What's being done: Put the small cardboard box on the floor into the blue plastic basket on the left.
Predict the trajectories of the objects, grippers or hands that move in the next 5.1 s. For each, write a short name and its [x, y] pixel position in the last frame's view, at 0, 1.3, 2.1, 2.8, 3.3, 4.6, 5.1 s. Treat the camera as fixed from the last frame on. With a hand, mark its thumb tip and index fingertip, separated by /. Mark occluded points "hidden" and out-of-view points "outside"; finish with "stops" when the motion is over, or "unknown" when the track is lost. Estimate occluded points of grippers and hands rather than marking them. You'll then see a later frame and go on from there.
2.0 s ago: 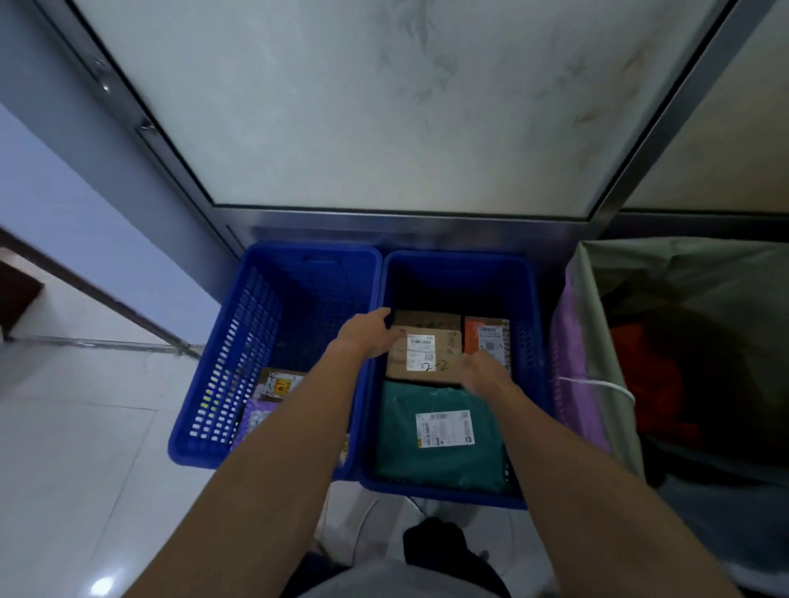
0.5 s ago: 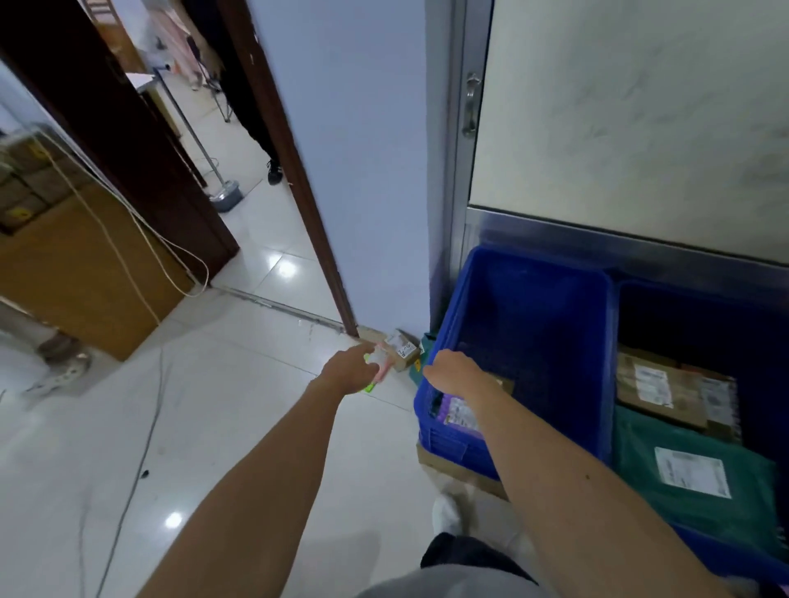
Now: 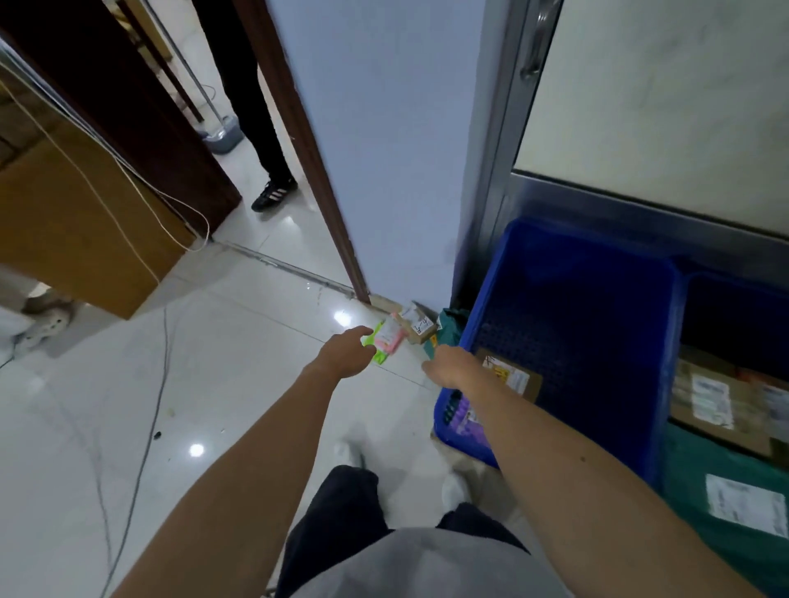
small cardboard box with white label marked 3-4: [417, 322] [417, 321] [405, 312] [447, 329] [503, 371] [585, 389] [563, 413]
left hand: [370, 347]/[370, 333] [399, 321]/[404, 317] [393, 311]/[392, 308] [426, 328]/[421, 328] [470, 345]/[469, 353] [565, 378]/[564, 385] [549, 409]/[545, 388]
right hand: [430, 360]/[440, 360] [418, 329]/[424, 333] [403, 322]/[413, 327] [460, 347]/[474, 341] [527, 396]/[537, 392] [606, 402]/[615, 383] [582, 419]/[592, 397]

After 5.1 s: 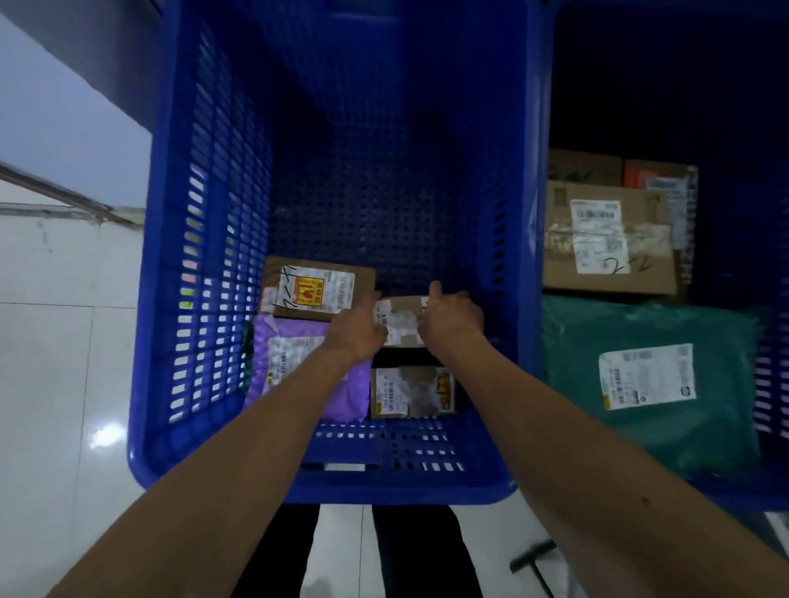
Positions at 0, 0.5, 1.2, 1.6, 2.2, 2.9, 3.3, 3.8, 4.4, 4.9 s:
small cardboard box with white label marked 3-4: [408, 321] [403, 338] [408, 334] [415, 335] stops
small cardboard box with yellow and red sticker: [203, 235] [203, 235] [203, 235] [203, 235] [203, 235] [203, 235] [203, 235] [203, 235] [201, 241] [191, 253]
left hand: [383, 326]/[375, 291] [379, 334]/[378, 315] [388, 341]/[386, 298] [371, 360]/[367, 309] [215, 471]/[233, 375] outside outside outside [166, 268]/[171, 267] [162, 266]/[173, 260]
right hand: [431, 325]/[441, 284] [430, 340]/[431, 307] [428, 335]/[436, 297] [402, 370]/[423, 322] [269, 464]/[348, 433] outside/[116, 506] outside [55, 301]/[99, 299] [191, 255]/[202, 232] [180, 247]/[190, 249]

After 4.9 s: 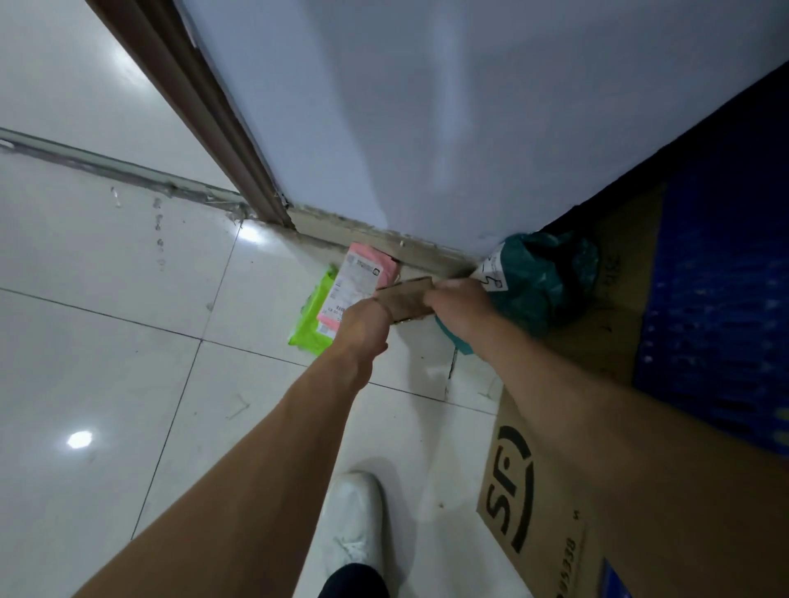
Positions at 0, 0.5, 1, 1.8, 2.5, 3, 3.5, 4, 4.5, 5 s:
small cardboard box with yellow and red sticker: [404, 300] [441, 356] hidden hidden hidden hidden hidden hidden hidden outside
left hand: [389, 321]/[391, 309] [399, 377]/[404, 356] unknown
right hand: [428, 296]/[428, 299] [494, 362]/[480, 394] unknown

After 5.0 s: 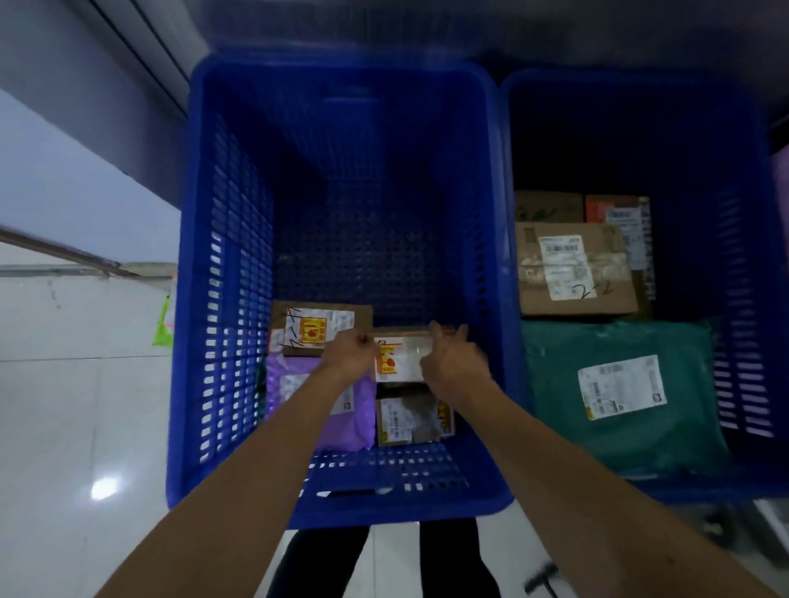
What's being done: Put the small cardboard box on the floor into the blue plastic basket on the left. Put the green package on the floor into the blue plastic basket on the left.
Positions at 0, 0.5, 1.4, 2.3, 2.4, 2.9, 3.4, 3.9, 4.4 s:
left hand: [376, 343]/[373, 347] [376, 357]/[378, 350] [393, 428]/[373, 387] outside outside outside outside [75, 337]/[101, 324] [195, 296]/[197, 298]
right hand: [432, 353]/[438, 316] [430, 367]/[427, 333] [460, 480]/[466, 438] outside outside outside outside/[27, 512] [120, 376]/[157, 366] [220, 321]/[241, 326]

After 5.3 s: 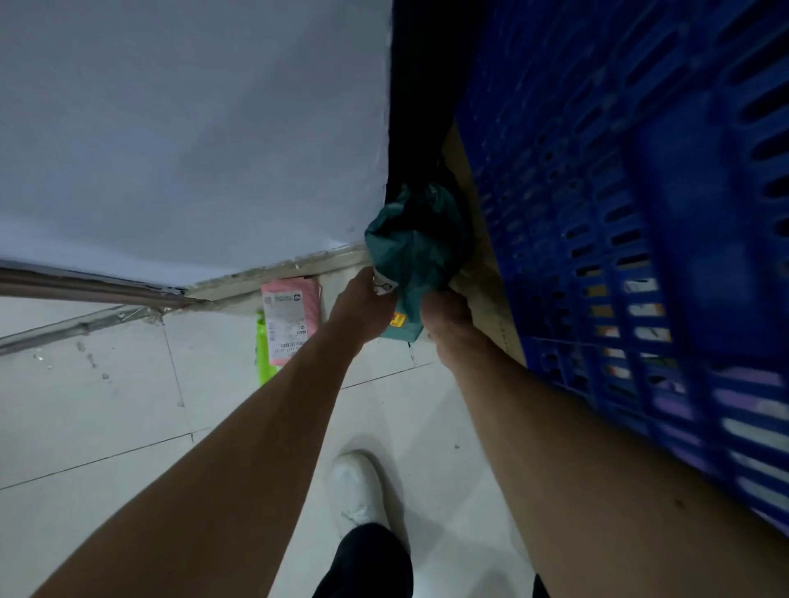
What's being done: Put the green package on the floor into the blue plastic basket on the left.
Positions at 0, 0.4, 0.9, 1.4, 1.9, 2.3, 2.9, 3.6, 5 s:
dark green plastic package with yellow sticker: [415, 256] [403, 265] hidden hidden hidden hidden hidden outside [682, 209]
left hand: [393, 290]/[389, 277] [375, 366]/[373, 318] unknown
right hand: [431, 294]/[429, 300] [462, 341]/[445, 344] unknown

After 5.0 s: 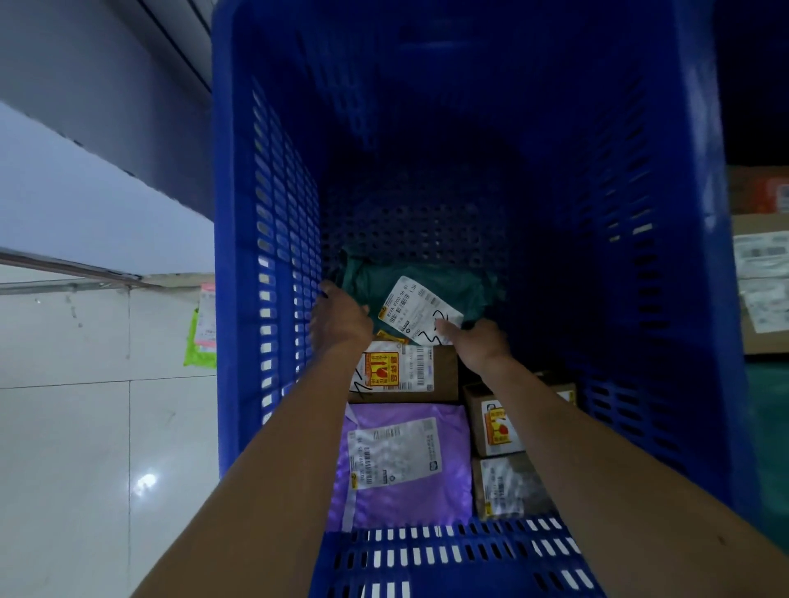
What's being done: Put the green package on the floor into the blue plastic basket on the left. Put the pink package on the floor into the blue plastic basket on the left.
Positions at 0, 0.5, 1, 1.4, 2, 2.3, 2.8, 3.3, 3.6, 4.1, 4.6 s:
pink package with white label: [207, 318] [207, 318] [207, 318] [207, 318] [207, 318] [207, 318] [207, 318] [207, 322] [214, 319] [194, 350] [106, 424]
left hand: [362, 308]/[319, 283] [372, 329]/[333, 304] [376, 481]/[321, 398] outside/[180, 571] outside outside [120, 395]/[129, 390] [194, 345]/[199, 342] [193, 344]/[202, 346] [171, 369]/[172, 370] [105, 439]/[110, 427]
right hand: [438, 322]/[448, 337] [464, 339]/[520, 339] [510, 517]/outside outside outside outside [177, 417]/[186, 432] [217, 349]/[229, 347] [227, 337]/[235, 336] [217, 364]/[215, 354] [147, 475]/[131, 452]

